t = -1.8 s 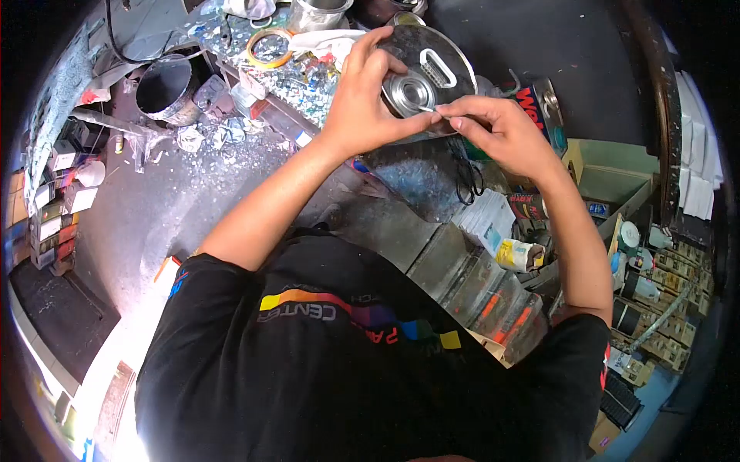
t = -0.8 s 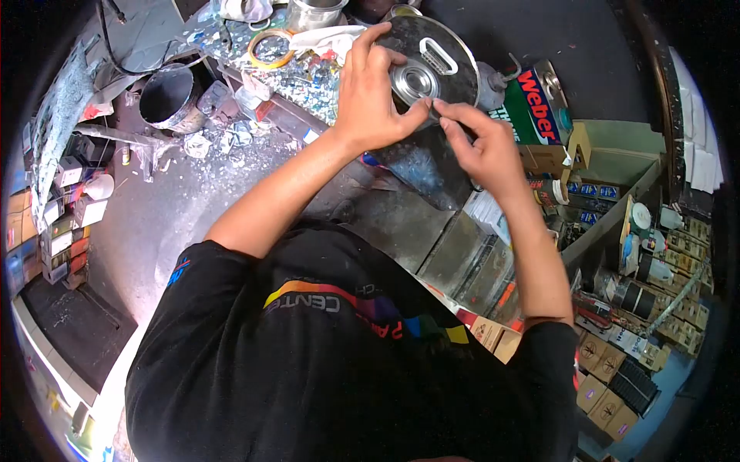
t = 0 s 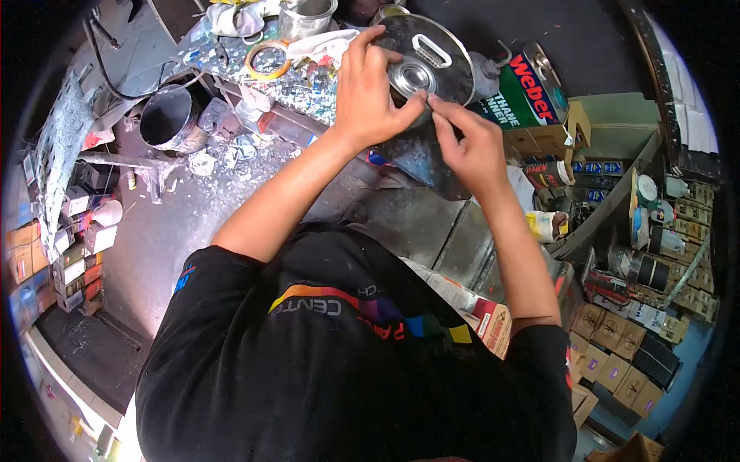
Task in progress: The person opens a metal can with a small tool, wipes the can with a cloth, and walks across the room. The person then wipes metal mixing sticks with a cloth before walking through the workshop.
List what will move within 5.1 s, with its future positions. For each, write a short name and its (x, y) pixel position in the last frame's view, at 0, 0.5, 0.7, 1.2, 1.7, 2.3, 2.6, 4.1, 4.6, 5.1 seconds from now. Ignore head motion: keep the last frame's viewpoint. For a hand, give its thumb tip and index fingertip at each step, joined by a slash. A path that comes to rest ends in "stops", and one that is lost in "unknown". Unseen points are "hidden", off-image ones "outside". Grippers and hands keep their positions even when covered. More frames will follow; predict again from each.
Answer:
small thin prying tool: (432, 103) (438, 114) (440, 112) (418, 109) (419, 116) (407, 109) (405, 101) hidden hidden hidden
white cloth: (320, 47) (320, 47) (320, 47) (320, 47) (320, 47) (320, 47) (320, 47) (320, 47) (305, 40) outside
left hand: (417, 92)/(395, 58) (417, 90)/(397, 60) (415, 90)/(397, 61) (412, 96)/(397, 57) (406, 88)/(393, 54) (401, 90)/(395, 53) (397, 93)/(393, 55) unknown
right hand: (438, 117)/(433, 101) (434, 119)/(431, 99) (434, 116)/(430, 96) (421, 123)/(425, 106) (408, 105)/(418, 90) (406, 108)/(413, 94) (399, 111)/(410, 92) unknown

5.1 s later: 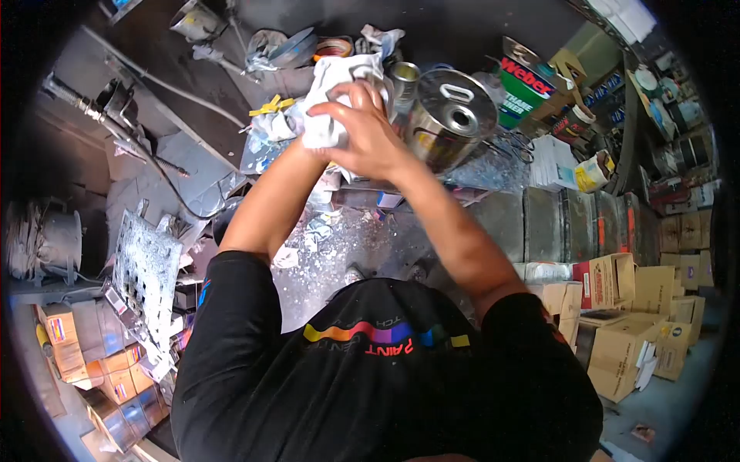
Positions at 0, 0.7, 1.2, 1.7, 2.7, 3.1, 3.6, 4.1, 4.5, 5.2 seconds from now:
white cloth: (341, 98) (501, 125) (513, 136) (530, 161) (456, 127) (447, 96) (465, 126) (488, 141) (459, 103) (507, 200)
left hand: (343, 88)/(365, 80) (481, 115)/(465, 97) (492, 139)/(490, 115) (499, 160)/(497, 141) (445, 204)/(438, 184) (429, 214)/(423, 198) (410, 213)/(403, 199) (428, 222)/(421, 209) (387, 236)/(381, 228) (507, 175)/(511, 175)
right hand: (327, 130)/(329, 100) (493, 184)/(497, 167) (500, 197)/(500, 189) (501, 166)/(479, 157) (460, 133)/(457, 121) (440, 92)/(443, 84) (485, 143)/(464, 128) (475, 117)/(477, 107) (465, 106)/(464, 92) (513, 197)/(498, 207)

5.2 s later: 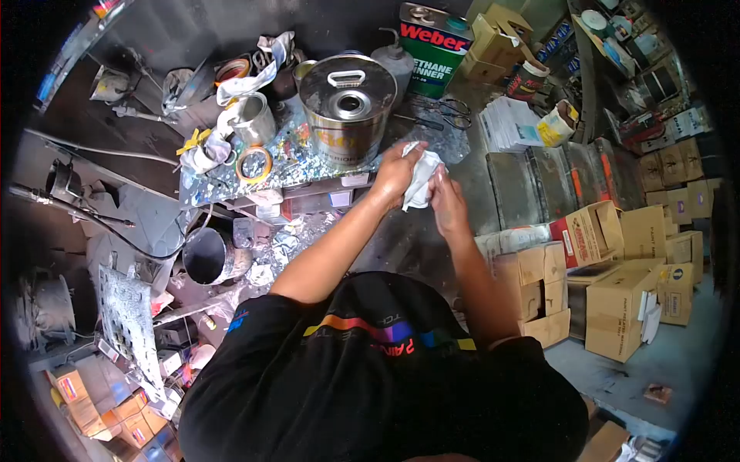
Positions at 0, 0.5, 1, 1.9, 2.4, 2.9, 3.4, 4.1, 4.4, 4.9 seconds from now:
white cloth: (420, 177) (490, 123) (454, 119) (505, 36) (505, 36) (505, 36) hidden hidden hidden hidden
left hand: (424, 149)/(431, 147) (473, 124)/(486, 130) (474, 148)/(472, 135) (541, 47)/(540, 45) outside/(486, 2) outside outside outside outside outside
right hand: (433, 172)/(420, 186) (485, 128)/(489, 124) (470, 124)/(464, 114) (532, 76)/(529, 73) (517, 104)/(517, 105) (505, 59)/(505, 62) outside outside outside outside

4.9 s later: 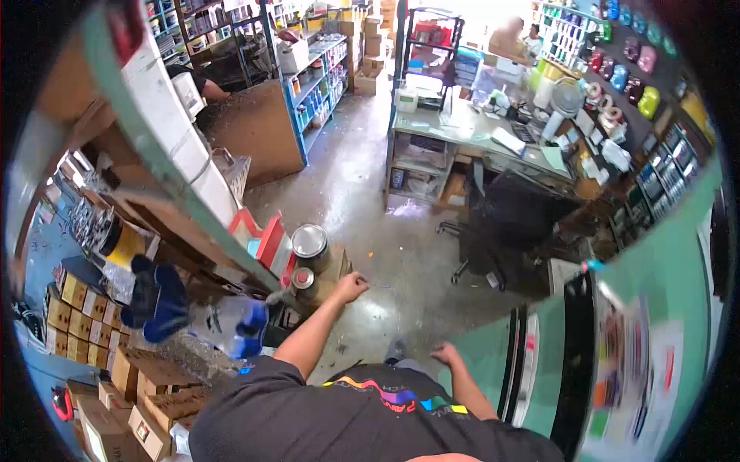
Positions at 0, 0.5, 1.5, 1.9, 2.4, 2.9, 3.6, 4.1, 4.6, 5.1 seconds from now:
left hand: (368, 288)/(365, 281) (350, 191)/(347, 193) (337, 73)/(336, 75) (349, 50)/(349, 52) (339, 43)/(339, 45) (340, 35)/(339, 36) (343, 34)/(342, 35) (342, 31)/(341, 32) (343, 30)/(342, 31) (330, 27)/(331, 31)
right hand: (429, 357)/(436, 349) (388, 181)/(389, 176) (342, 77)/(343, 78) (357, 55)/(359, 56) (347, 32)/(348, 32) (339, 17)/(340, 17) (332, 11)/(333, 11) (336, 14)/(336, 13) (379, 58)/(379, 60) (367, 56)/(367, 58)

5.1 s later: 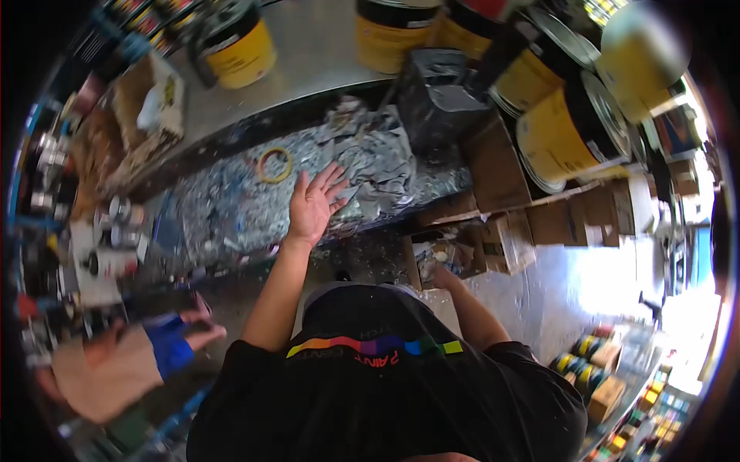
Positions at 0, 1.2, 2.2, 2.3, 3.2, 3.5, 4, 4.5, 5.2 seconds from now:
long dark metal mixing stick: (499, 55) (499, 55) (500, 60) (498, 54) (486, 58) (492, 61) (484, 61) (495, 62) (534, 57)
left hand: (301, 172)/(339, 167) (269, 337)/(272, 331) (344, 242)/(339, 237) (341, 240)/(336, 236) (341, 253)/(335, 249) (344, 254)/(338, 251) stops
right hand: (429, 286)/(428, 285) (453, 126)/(461, 118) unknown

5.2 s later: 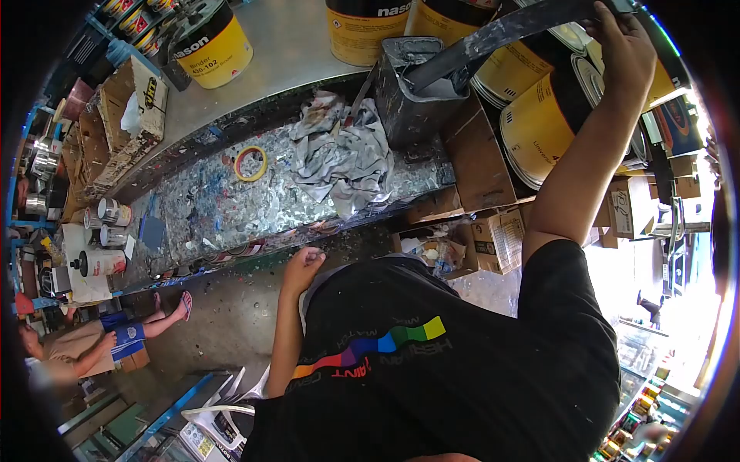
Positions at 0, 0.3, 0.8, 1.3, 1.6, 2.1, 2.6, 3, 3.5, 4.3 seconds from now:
long dark metal mixing stick: (503, 31) (507, 31) (484, 44) (449, 38) (462, 37) (462, 37) (462, 37) (461, 53) (449, 37) (525, 109)
long dark metal mixing stick: hidden hidden hidden (467, 67) (467, 67) (494, 39) (492, 51) (479, 52) stops
narrow metal spatula: (361, 95) (361, 95) (361, 95) (361, 95) (361, 95) (361, 95) (361, 95) (361, 95) (361, 95) (341, 88)
left hand: (324, 256)/(317, 252) (325, 256)/(319, 251) (326, 255)/(319, 252) (323, 255)/(317, 251) (325, 254)/(318, 251) (329, 248)/(321, 242) (343, 222)/(334, 214) (379, 196)/(359, 164) (363, 148)/(351, 139) (328, 117)/(326, 117)

